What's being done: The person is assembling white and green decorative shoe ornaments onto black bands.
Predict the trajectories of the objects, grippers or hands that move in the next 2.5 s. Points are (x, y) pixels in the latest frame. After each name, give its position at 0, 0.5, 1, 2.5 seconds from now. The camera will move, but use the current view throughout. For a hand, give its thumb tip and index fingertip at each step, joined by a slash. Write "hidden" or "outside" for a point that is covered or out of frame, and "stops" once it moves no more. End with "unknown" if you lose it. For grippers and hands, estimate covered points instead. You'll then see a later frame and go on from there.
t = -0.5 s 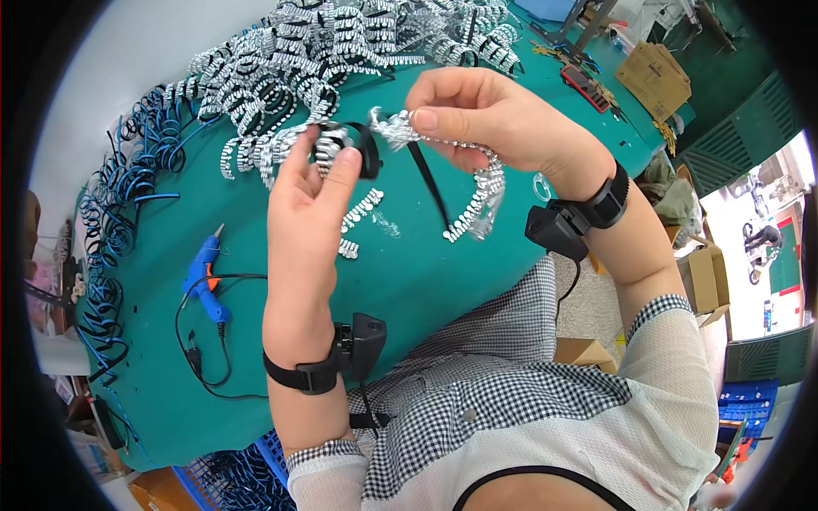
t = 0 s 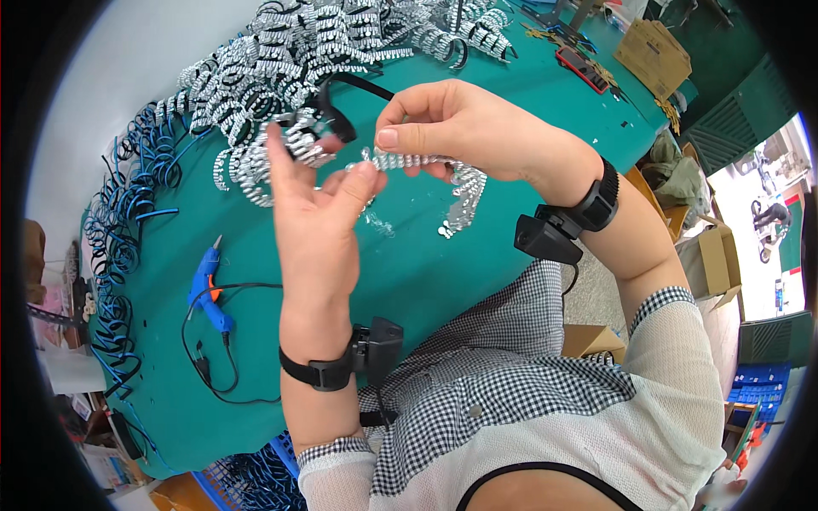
black spiral band with white trim: (304, 134) (163, 131) (202, 193) (278, 206)
long white decorative trim strip: (422, 162) (325, 190) (369, 137) (360, 252)
left hand: (366, 166)/(284, 130) (229, 160)/(151, 130) (230, 222)/(181, 181) (318, 240)/(249, 186)
right hand: (386, 147)/(381, 151) (445, 122)/(435, 116) (505, 78)/(502, 72) (375, 242)/(365, 225)

